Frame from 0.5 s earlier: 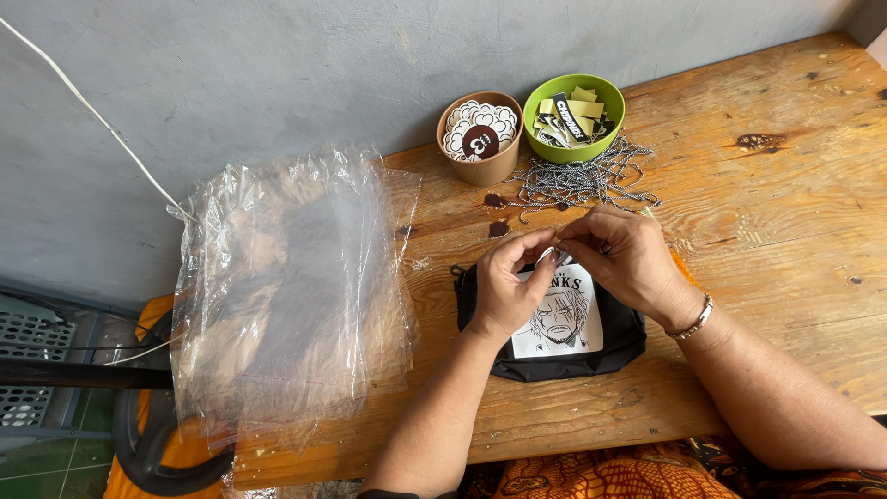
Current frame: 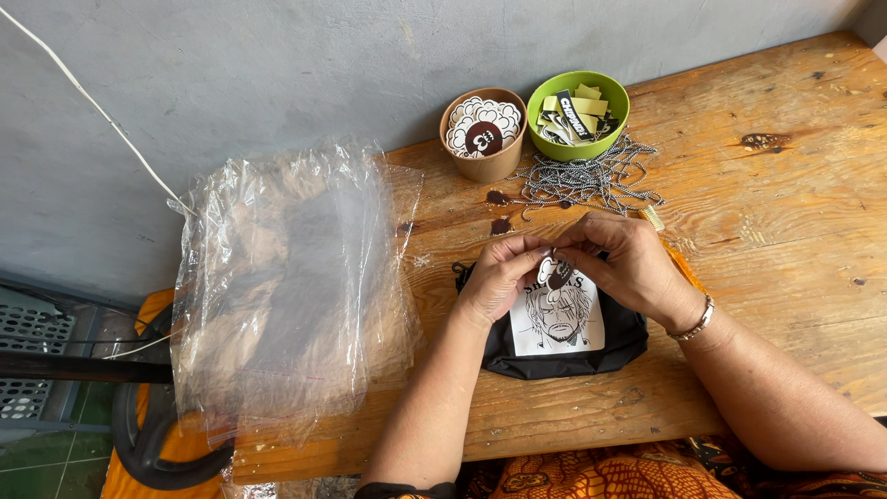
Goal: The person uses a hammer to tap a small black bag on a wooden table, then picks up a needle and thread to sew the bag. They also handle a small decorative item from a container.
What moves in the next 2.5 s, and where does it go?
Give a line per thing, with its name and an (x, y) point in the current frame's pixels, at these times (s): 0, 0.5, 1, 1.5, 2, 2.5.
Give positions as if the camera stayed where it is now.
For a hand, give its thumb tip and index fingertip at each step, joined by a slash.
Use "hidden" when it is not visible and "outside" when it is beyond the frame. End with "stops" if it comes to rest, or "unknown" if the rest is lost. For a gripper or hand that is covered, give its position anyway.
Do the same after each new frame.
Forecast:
left hand: (551, 249)/(555, 245) (552, 256)/(558, 254) (539, 246)/(545, 249) (567, 248)/(564, 234) (533, 235)/(534, 227) (556, 250)/(557, 239)
right hand: (559, 254)/(558, 247) (561, 257)/(558, 251) (565, 259)/(561, 252) (572, 247)/(569, 239) (578, 264)/(570, 252) (572, 252)/(572, 246)

